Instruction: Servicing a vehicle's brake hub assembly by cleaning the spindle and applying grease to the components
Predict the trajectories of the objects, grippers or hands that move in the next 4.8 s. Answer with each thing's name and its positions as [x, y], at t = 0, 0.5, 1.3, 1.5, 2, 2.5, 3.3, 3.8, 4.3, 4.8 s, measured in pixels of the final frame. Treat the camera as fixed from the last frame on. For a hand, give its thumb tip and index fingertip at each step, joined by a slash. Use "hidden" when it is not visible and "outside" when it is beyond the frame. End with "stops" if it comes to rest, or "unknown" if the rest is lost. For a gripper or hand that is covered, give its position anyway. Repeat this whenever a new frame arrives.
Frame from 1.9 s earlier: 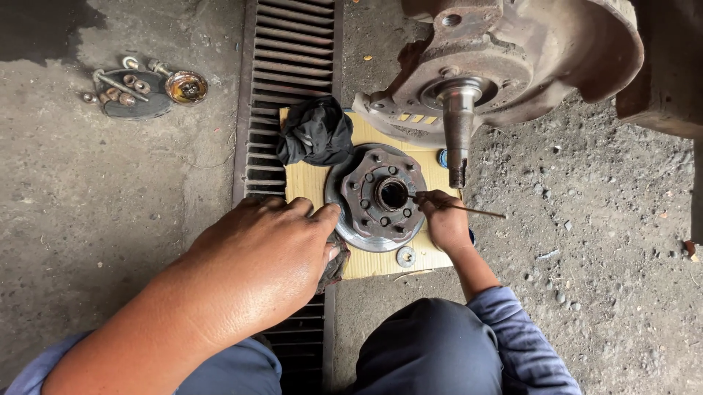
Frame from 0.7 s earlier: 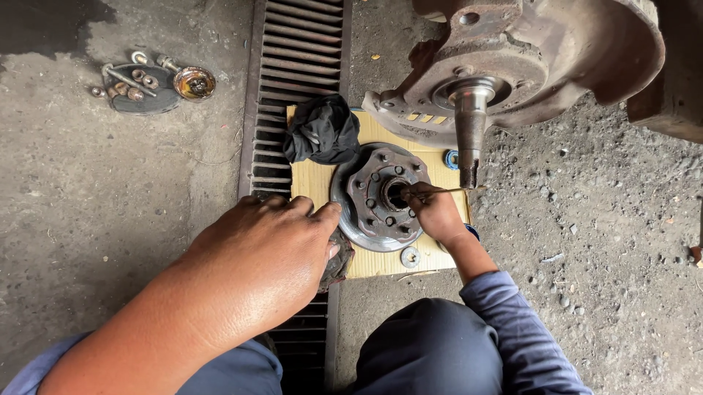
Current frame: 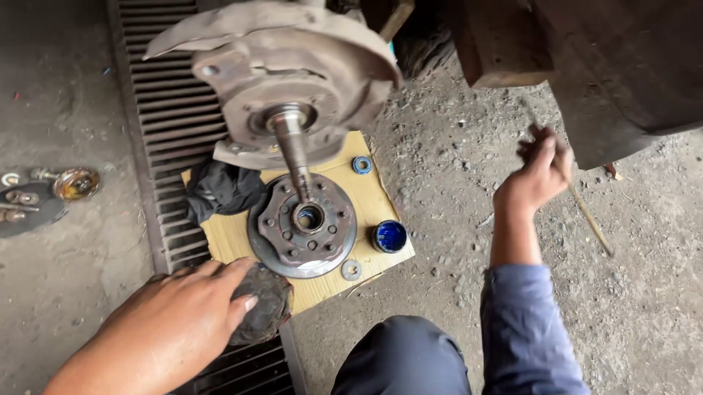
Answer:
thin wooden stick: [569, 183] [579, 119] [577, 123] [584, 161] [391, 176] [304, 255] [189, 272] [188, 266] stops
grey rag with red trim: [259, 304] [259, 304] [259, 304] [259, 304] [259, 304] [259, 304] [259, 304] [237, 299] [184, 283] [188, 296]
left hand: [249, 301]/[247, 261] [234, 287]/[221, 262] [253, 276]/[239, 252] [254, 275]/[240, 253] [223, 265]/[206, 238] [127, 307]/[112, 288] [131, 376]/[130, 355] [142, 295]/[194, 273] [156, 291]/[196, 269] [211, 319]/[190, 294]
right hand: [549, 139]/[542, 130] [551, 88]/[552, 75] [554, 101]/[553, 89] [545, 123]/[540, 116] [392, 170]/[389, 158] [318, 237]/[331, 240] [213, 260]/[218, 265] [245, 321]/[264, 281] [218, 272]/[220, 259] [199, 284]/[213, 281]

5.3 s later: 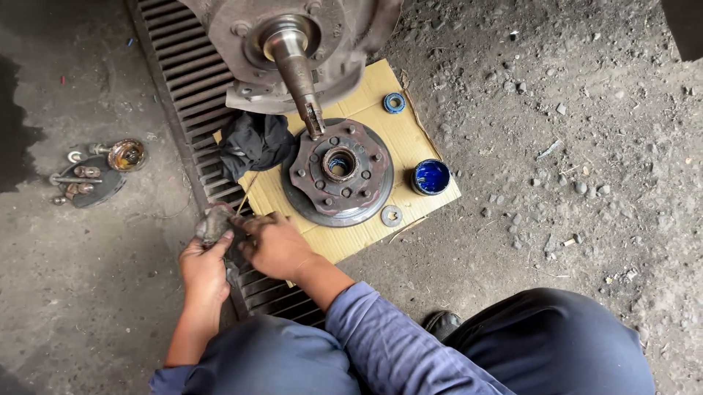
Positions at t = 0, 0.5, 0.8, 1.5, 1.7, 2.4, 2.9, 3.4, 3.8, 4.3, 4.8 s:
grey rag with red trim: [219, 227] [270, 238] [274, 238] [287, 237] stops
left hand: [233, 228]/[224, 225] [272, 236]/[270, 235] [274, 245]/[271, 234] [252, 314]/[235, 236] [336, 337]/[312, 263] [325, 316]/[297, 253] [307, 315]/[276, 267] [317, 326]/[281, 271] [323, 327]/[285, 270] [321, 315]/[290, 261] [326, 307]/[302, 251]
right hand: [241, 247]/[237, 227] [348, 239]/[354, 232] [407, 176]/[412, 167] [440, 197]/[445, 174] [437, 191]/[446, 173] [375, 183]/[347, 157] [370, 180]/[344, 161] [374, 159]/[341, 153] [366, 162]/[343, 151] [367, 171]/[348, 164] [446, 195]/[444, 162]

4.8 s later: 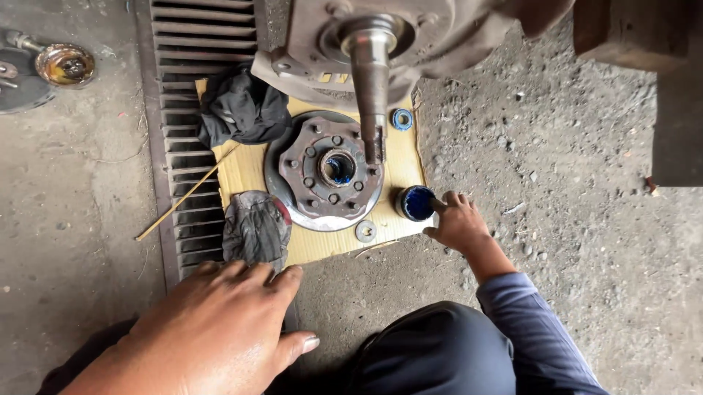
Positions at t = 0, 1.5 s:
left hand: [310, 344]/[294, 273] [333, 336]/[324, 280]
right hand: [422, 232]/[428, 200] [333, 191]/[332, 192]

